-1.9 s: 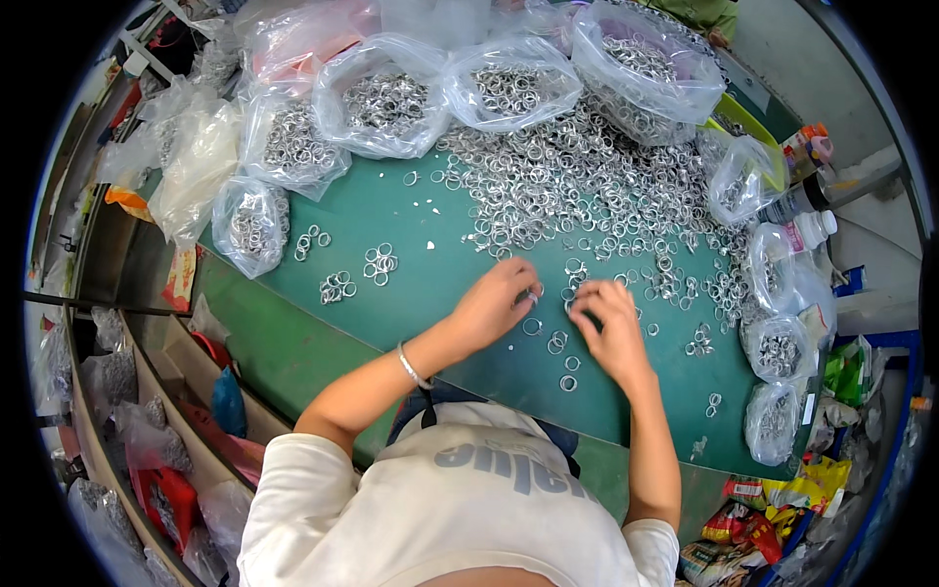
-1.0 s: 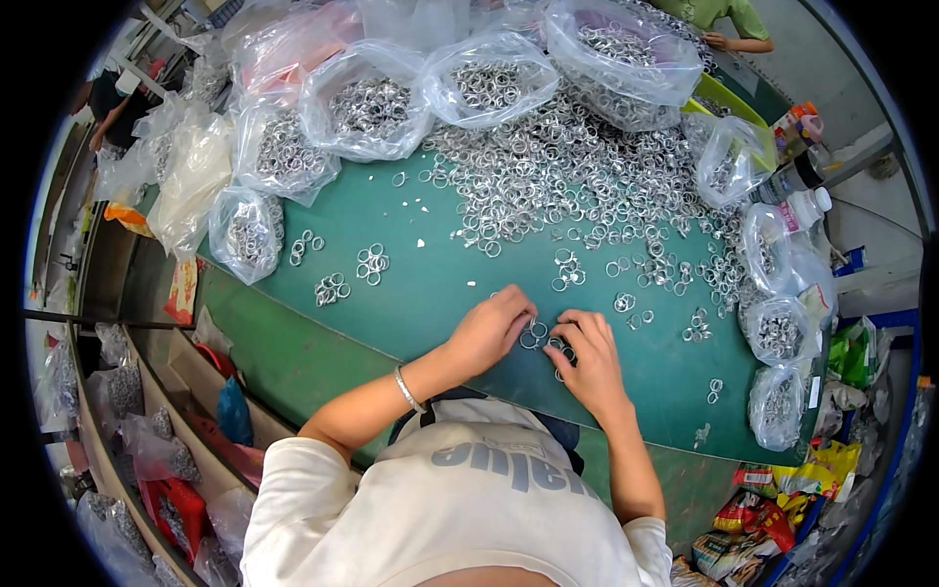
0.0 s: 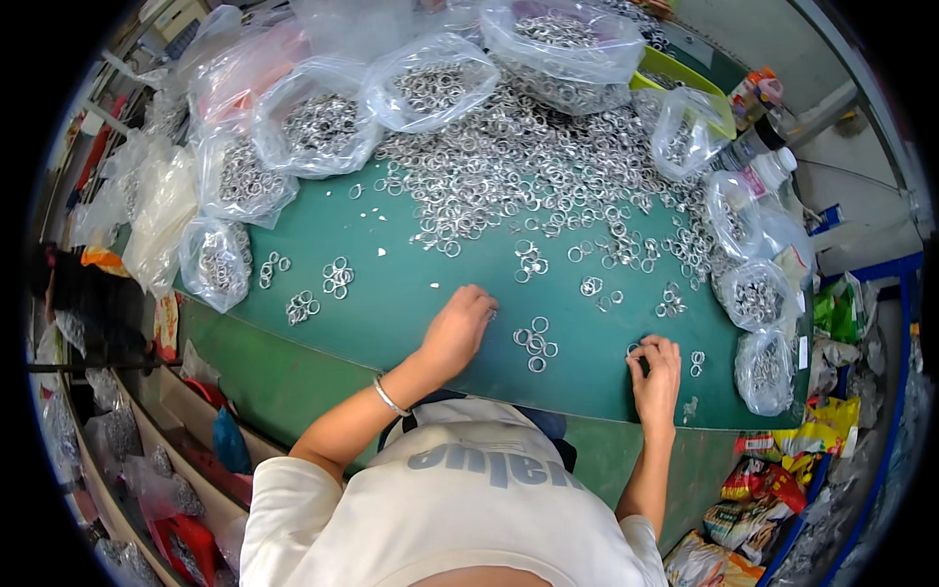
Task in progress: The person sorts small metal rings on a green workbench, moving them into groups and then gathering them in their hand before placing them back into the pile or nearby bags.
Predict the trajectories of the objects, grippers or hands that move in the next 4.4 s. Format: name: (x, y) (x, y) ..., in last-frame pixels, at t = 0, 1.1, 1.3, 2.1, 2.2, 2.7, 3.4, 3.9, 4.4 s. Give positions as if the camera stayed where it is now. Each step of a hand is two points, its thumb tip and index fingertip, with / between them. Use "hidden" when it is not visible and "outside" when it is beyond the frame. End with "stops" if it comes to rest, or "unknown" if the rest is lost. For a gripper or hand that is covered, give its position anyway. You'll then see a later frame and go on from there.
silver ring with ornament: hidden (603, 287) (635, 286) (581, 320) (580, 324) (574, 332) (576, 341) (573, 350) (542, 311)
left hand: (490, 317)/(495, 305) (525, 345)/(535, 323) (527, 336)/(538, 313) (561, 320)/(566, 310) (561, 321)/(566, 314) (563, 324)/(567, 323) (558, 341)/(568, 330) (555, 357)/(562, 346) (529, 310)/(532, 308)
right hand: (629, 362)/(637, 355) (605, 294)/(611, 283) (628, 288)/(632, 276) (591, 318)/(582, 304) (588, 320)/(578, 307) (581, 326)/(574, 318) (581, 344)/(579, 344) (575, 360)/(572, 354) (545, 366)/(543, 359)

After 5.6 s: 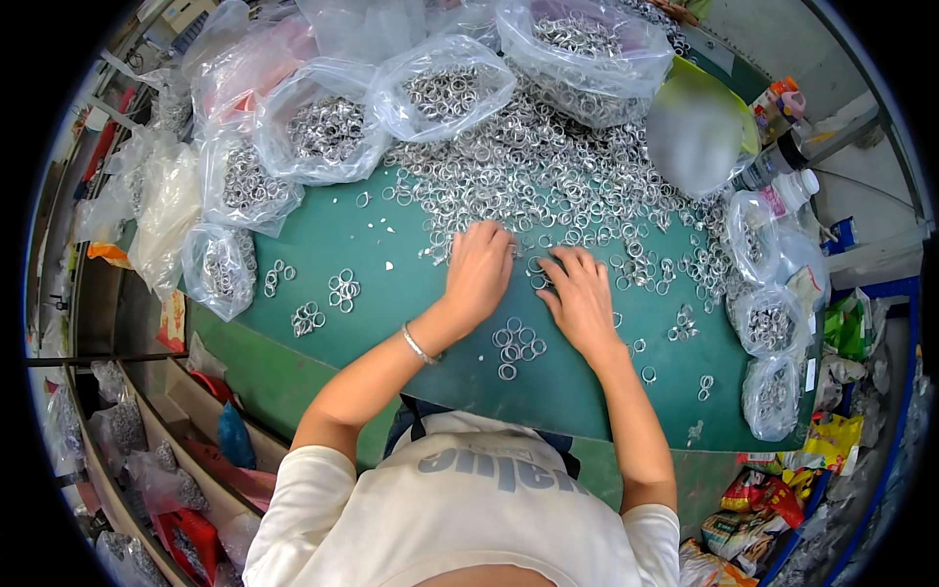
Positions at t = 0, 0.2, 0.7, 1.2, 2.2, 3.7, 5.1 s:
left hand: (505, 255)/(509, 242) (505, 254)/(511, 231) (509, 271)/(521, 255) (487, 209)/(488, 196) (487, 305)/(487, 299) (293, 313)/(283, 296) (450, 316)/(460, 318)
right hand: (557, 282)/(557, 261) (615, 274)/(616, 258) (581, 282)/(578, 266) (582, 262)/(581, 242) (530, 248)/(530, 236) unknown

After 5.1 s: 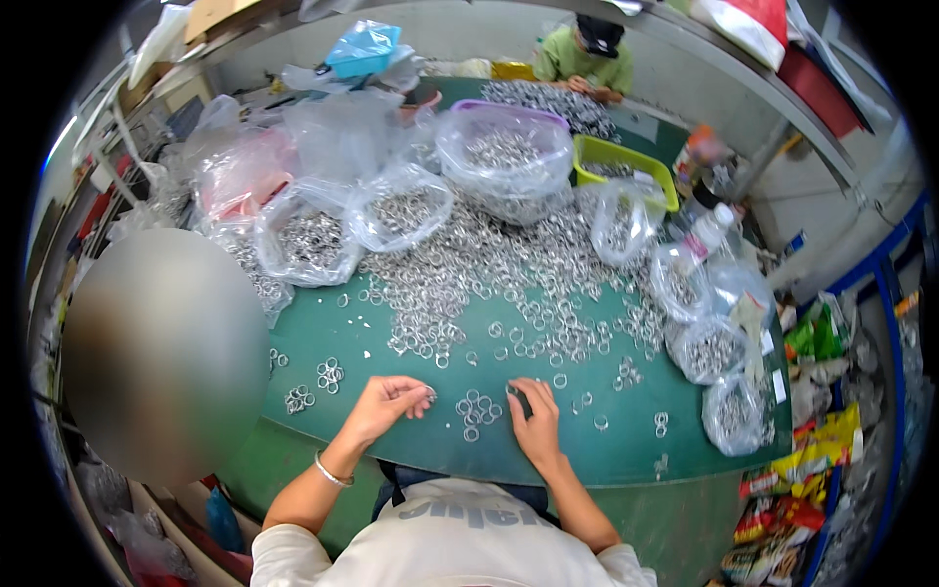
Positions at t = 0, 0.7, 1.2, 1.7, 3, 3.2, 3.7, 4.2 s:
bunch of silver rings: (477, 412) (477, 412) (477, 412) (477, 412) (477, 412) (477, 412) (477, 412) (460, 459)
left hand: (420, 391)/(429, 394) (416, 288)/(423, 285) (496, 357)/(502, 359) (646, 308)/(653, 293) (426, 406)/(439, 391) (347, 378)/(342, 358) (372, 409)/(374, 391) (455, 454)/(486, 468)
right hand: (510, 396)/(511, 383) (512, 396)/(513, 385) (503, 399)/(506, 387) (498, 398)/(503, 387) (472, 418)/(468, 400) (491, 410)/(486, 398) (490, 416)/(485, 387) (464, 487)/(453, 461)

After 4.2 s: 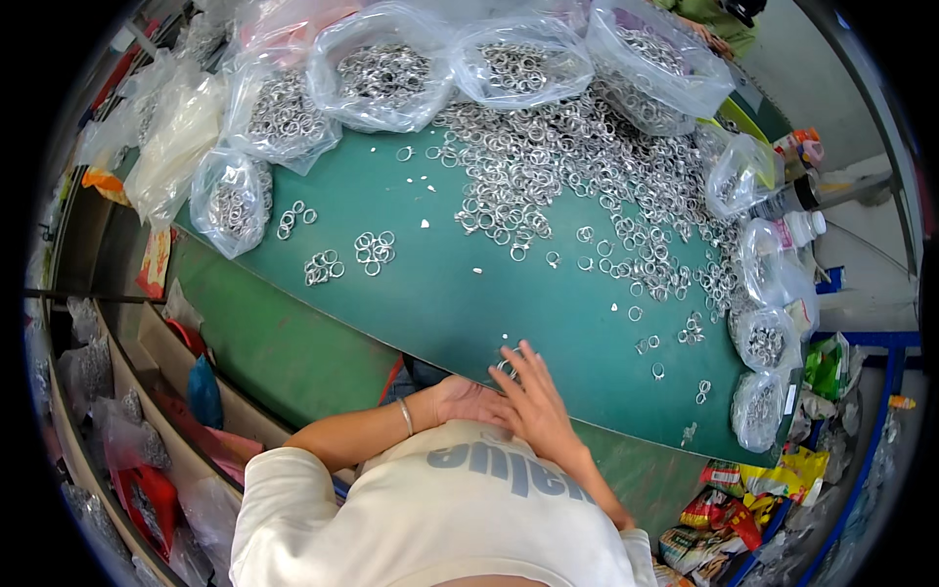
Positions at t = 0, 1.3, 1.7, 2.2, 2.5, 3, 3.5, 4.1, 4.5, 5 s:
bunch of silver rings: (505, 373) (499, 391) (490, 392) (448, 407) hidden hidden hidden (417, 306) (475, 299) (542, 233)
silver ring: hidden hidden hidden hidden hidden (605, 267) (431, 276) (397, 266) stops
left hand: (492, 361)/(524, 386) (490, 353)/(529, 392) (479, 352)/(517, 377) (474, 392)/(469, 407) (502, 365)/(507, 379) (522, 319)/(527, 339) (413, 317)/(428, 309) (399, 275)/(437, 262) (474, 270)/(498, 269) (545, 209)/(569, 215)
right hand: (499, 405)/(496, 372) (693, 394)/(701, 392) (505, 396)/(505, 362) (628, 357)/(644, 338) (603, 280)/(622, 251) (603, 282)/(616, 267) (442, 290)/(440, 267) (483, 296)/(468, 288) (564, 330)/(567, 311) (584, 355)/(589, 340)

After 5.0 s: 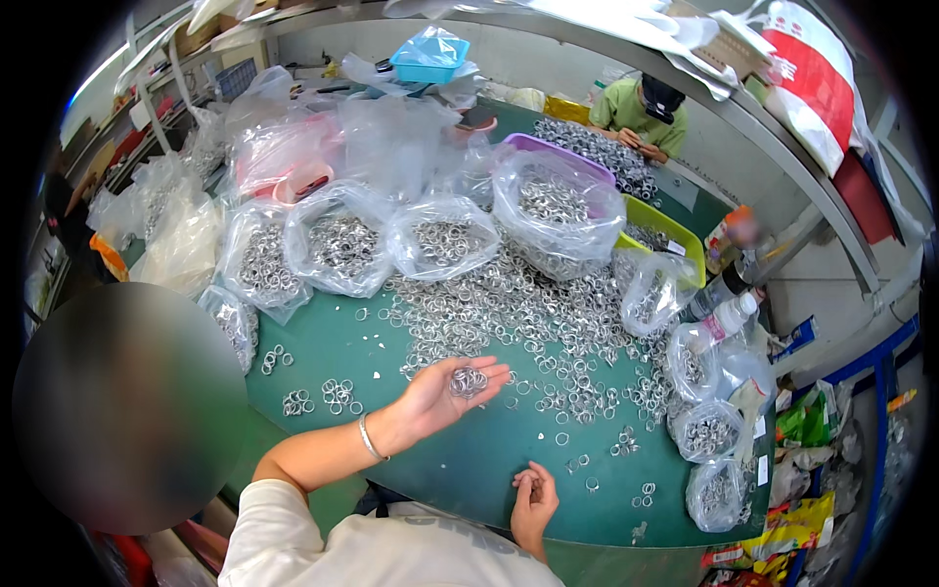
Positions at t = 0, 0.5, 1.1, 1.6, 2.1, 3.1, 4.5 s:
bunch of silver rings: (467, 382) (531, 383) (397, 356) (357, 363) hidden hidden hidden
small cluster of silver rings: (339, 395) (339, 395) (339, 395) (339, 395) (339, 395) (362, 472) (501, 389)
left hand: (469, 362)/(492, 363) (538, 364)/(554, 368) (387, 336)/(409, 327) (344, 344)/(364, 332) (262, 273)/(265, 272) (372, 463)/(392, 476) (502, 362)/(522, 365)
right hand: (524, 477)/(528, 464) (521, 477)/(517, 469) (528, 475)/(522, 469) (534, 473)/(529, 467) (538, 470)/(534, 463) (377, 497)/(359, 472) (539, 483)/(533, 476)

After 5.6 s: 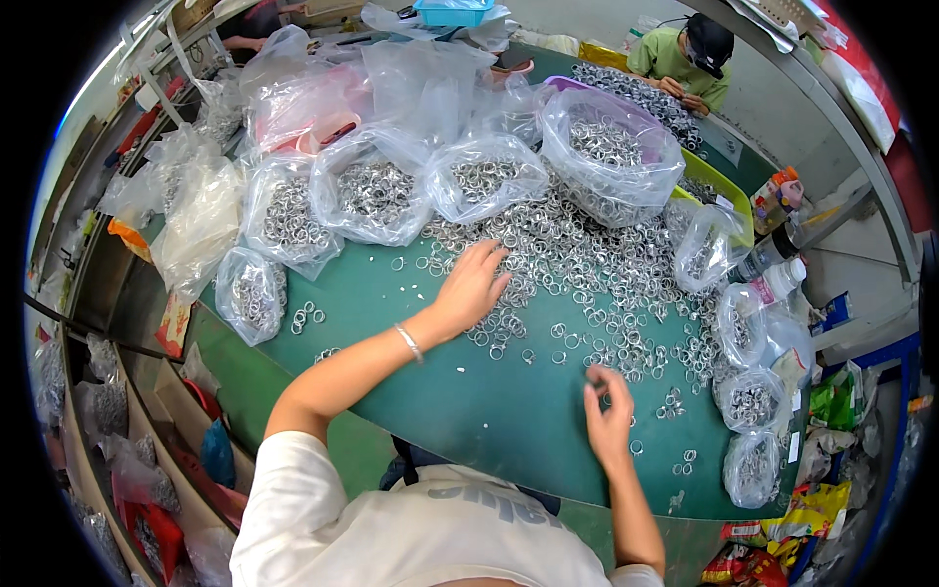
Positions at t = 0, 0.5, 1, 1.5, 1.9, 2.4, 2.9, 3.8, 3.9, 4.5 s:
left hand: (506, 273)/(503, 248) (524, 286)/(518, 246) (534, 333)/(540, 293) (534, 341)/(539, 305) (505, 388)/(528, 364) (492, 400)/(520, 364) (517, 307)/(520, 297) (486, 365)/(503, 337) (483, 387)/(500, 357) (454, 363)/(468, 336)
right hand: (588, 386)/(593, 366) (576, 255)/(600, 231) (569, 311)/(589, 275) (547, 341)/(564, 297) (572, 376)/(573, 362) (552, 400)/(565, 363) (556, 383)/(561, 357) (542, 363)/(549, 344) (547, 370)/(554, 351) (558, 322)/(559, 319)

